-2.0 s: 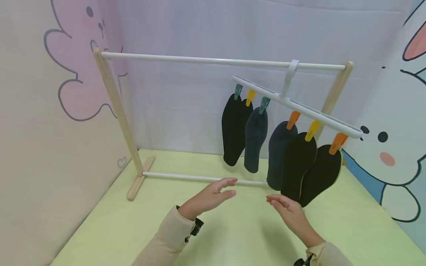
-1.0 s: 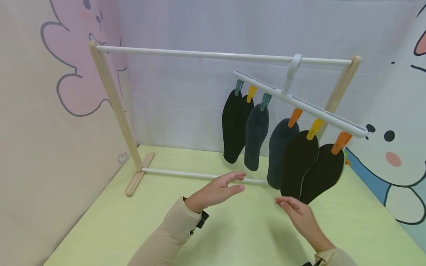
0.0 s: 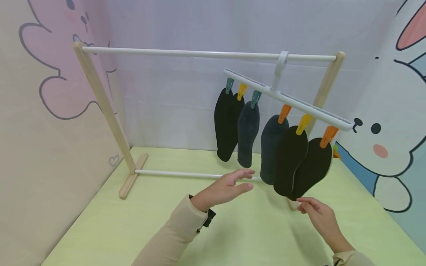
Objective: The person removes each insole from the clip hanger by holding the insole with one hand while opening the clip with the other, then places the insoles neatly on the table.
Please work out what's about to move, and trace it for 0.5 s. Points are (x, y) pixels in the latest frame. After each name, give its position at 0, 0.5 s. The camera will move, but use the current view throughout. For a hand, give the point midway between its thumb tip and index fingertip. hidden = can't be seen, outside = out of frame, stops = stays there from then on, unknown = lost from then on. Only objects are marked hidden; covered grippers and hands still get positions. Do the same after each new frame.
right hand: (300, 201) (309, 191)

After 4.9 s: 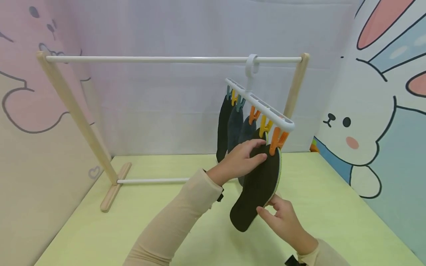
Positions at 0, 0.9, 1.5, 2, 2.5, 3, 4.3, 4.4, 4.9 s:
black insole: (258, 187) (256, 187) (253, 183) (247, 184) (249, 187) (248, 181) stops
white clip hanger with colored clips: (252, 100) (251, 100) (243, 98) (217, 99) (217, 99) (226, 99) (215, 99) stops
left hand: (265, 148) (273, 140) (267, 138) (254, 134) (257, 129) (261, 132) (257, 132) stops
right hand: (257, 205) (254, 206) (254, 201) (252, 199) (252, 201) (258, 184) stops

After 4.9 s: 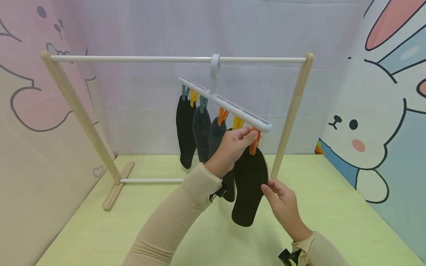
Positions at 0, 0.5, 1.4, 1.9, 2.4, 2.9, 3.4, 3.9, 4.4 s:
white clip hanger with colored clips: (217, 100) (217, 100) (214, 100) (214, 100) (214, 100) (211, 100) (210, 99) (206, 100) (202, 100)
left hand: (258, 132) (258, 131) (256, 132) (256, 131) (256, 131) (254, 130) (253, 129) (250, 128) (248, 129)

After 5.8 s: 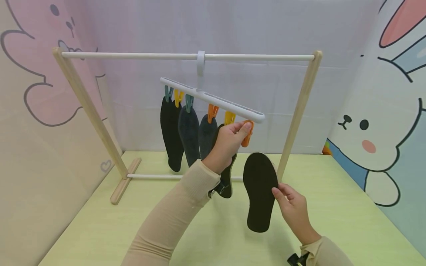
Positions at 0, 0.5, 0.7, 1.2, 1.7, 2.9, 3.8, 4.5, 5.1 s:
black insole: (260, 191) (263, 189) (263, 189) (264, 188) (265, 187) (273, 190) (285, 193) (292, 195) (295, 199)
right hand: (270, 188) (273, 186) (273, 186) (274, 185) (275, 184) (283, 186) (295, 188) (302, 191) (305, 194)

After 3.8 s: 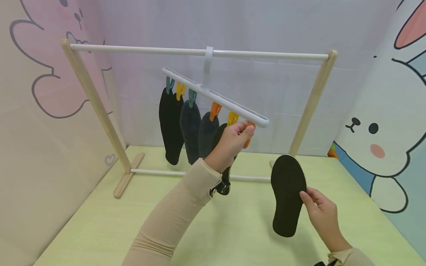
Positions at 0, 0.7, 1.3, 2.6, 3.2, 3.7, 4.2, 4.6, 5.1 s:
black insole: (288, 194) (295, 198) (298, 201) (309, 209) (312, 213) (312, 215) (313, 215) (313, 217) (312, 221)
right hand: (299, 190) (306, 193) (310, 197) (321, 205) (325, 208) (325, 208) (324, 208) (321, 209) (320, 212)

